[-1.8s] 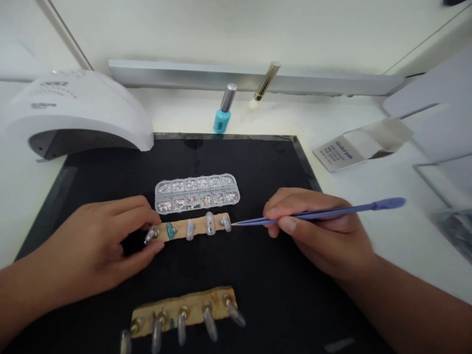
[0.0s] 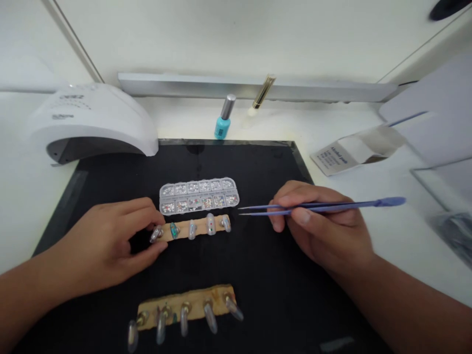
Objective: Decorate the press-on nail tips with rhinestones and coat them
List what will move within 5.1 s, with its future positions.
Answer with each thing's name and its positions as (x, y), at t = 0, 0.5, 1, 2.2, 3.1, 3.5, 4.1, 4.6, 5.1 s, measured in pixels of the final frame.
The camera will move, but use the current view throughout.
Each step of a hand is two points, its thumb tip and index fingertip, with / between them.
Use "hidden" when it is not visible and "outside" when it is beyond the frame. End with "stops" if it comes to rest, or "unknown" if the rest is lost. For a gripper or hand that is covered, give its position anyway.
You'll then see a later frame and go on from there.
purple tweezers: (322, 207) (325, 214) (277, 193) (265, 202) (265, 202) (265, 202) (265, 202) (265, 202) (267, 208)
clear rhinestone case: (199, 196) (199, 196) (199, 196) (199, 196) (199, 196) (198, 195) (180, 178) (171, 169) (173, 169)
left hand: (162, 237)/(162, 233) (159, 235)/(166, 230) (152, 229)/(165, 222) (158, 235)/(162, 220) (148, 210)/(162, 189) (164, 211)/(171, 197) (150, 196)/(156, 180) (150, 191)/(155, 171) (151, 190)/(153, 171)
right hand: (292, 211)/(282, 202) (286, 191)/(276, 183) (272, 182)/(261, 171) (285, 185)/(261, 173) (279, 191)/(261, 177) (282, 191)/(264, 176) (280, 191)/(264, 177) (279, 197)/(267, 182) (258, 216)/(259, 219)

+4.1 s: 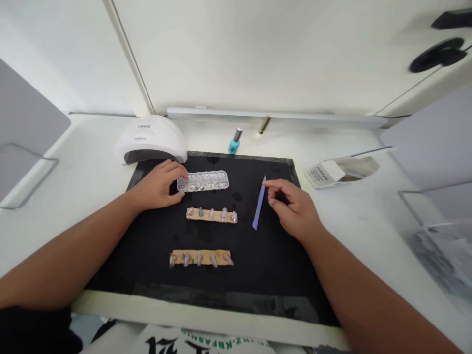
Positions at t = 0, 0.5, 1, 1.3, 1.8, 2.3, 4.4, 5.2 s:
purple tweezers: (260, 203) (260, 203) (259, 206) (261, 204) (263, 202) (261, 203) (245, 199) (245, 199)
clear rhinestone case: (203, 181) (197, 175) (198, 176) (200, 172) (200, 171) (201, 172) (202, 165) (202, 165)
turquoise nail polish bottle: (234, 147) (234, 147) (234, 147) (234, 147) (234, 147) (234, 147) hidden (162, 189)
silver polish cap with brush: (237, 135) (237, 135) (237, 135) (237, 135) (237, 135) (237, 135) hidden (157, 176)
left hand: (182, 191)/(186, 181) (181, 188)/(185, 175) (182, 187)/(184, 175) (182, 184)/(188, 169) (187, 185)/(192, 172) (191, 186)/(201, 175) (188, 184)/(196, 177) (144, 189)/(153, 180)
right hand: (271, 197)/(260, 186) (270, 201)/(261, 189) (252, 210)/(253, 212) (262, 202)/(261, 202) (268, 202)/(270, 200) (264, 203)/(266, 202) unknown

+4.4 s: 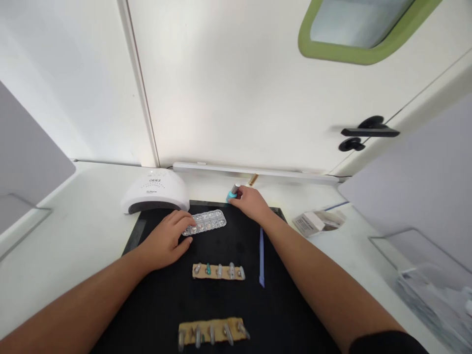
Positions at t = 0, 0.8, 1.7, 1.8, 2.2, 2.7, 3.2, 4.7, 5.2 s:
turquoise nail polish bottle: hidden (167, 245) (216, 233) (220, 233) (222, 240) (220, 242) stops
silver polish cap with brush: hidden (166, 233) (222, 222) (228, 224) (233, 234) (230, 235) (230, 231) (259, 256) (252, 257)
left hand: (188, 237)/(196, 229) (146, 246)/(154, 234) (212, 240)/(211, 232) (216, 241)/(216, 233) (217, 247)/(218, 239) (217, 252)/(219, 240) (217, 252)/(220, 240) (216, 254)/(217, 242) (216, 253)/(217, 243)

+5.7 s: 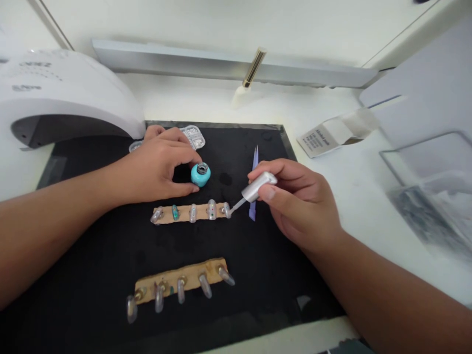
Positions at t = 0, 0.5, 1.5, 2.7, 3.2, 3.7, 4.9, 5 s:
turquoise nail polish bottle: (201, 174) (200, 174) (201, 174) (200, 174) (200, 174) (201, 174) (214, 168) (208, 169)
silver polish cap with brush: (259, 186) (261, 185) (258, 182) (257, 181) (258, 182) (260, 178) (270, 177) (263, 179)
left hand: (198, 185)/(196, 172) (197, 186)/(196, 172) (197, 185)/(196, 173) (199, 184)/(196, 172) (199, 184)/(196, 172) (198, 185)/(196, 172) (210, 187)/(210, 166) (208, 188)/(208, 169)
right hand: (251, 185)/(253, 177) (257, 182)/(255, 175) (254, 180)/(253, 173) (250, 179)/(250, 173) (253, 179)/(251, 173) (253, 175)/(254, 170) (267, 181)/(260, 170) (264, 184)/(258, 173)

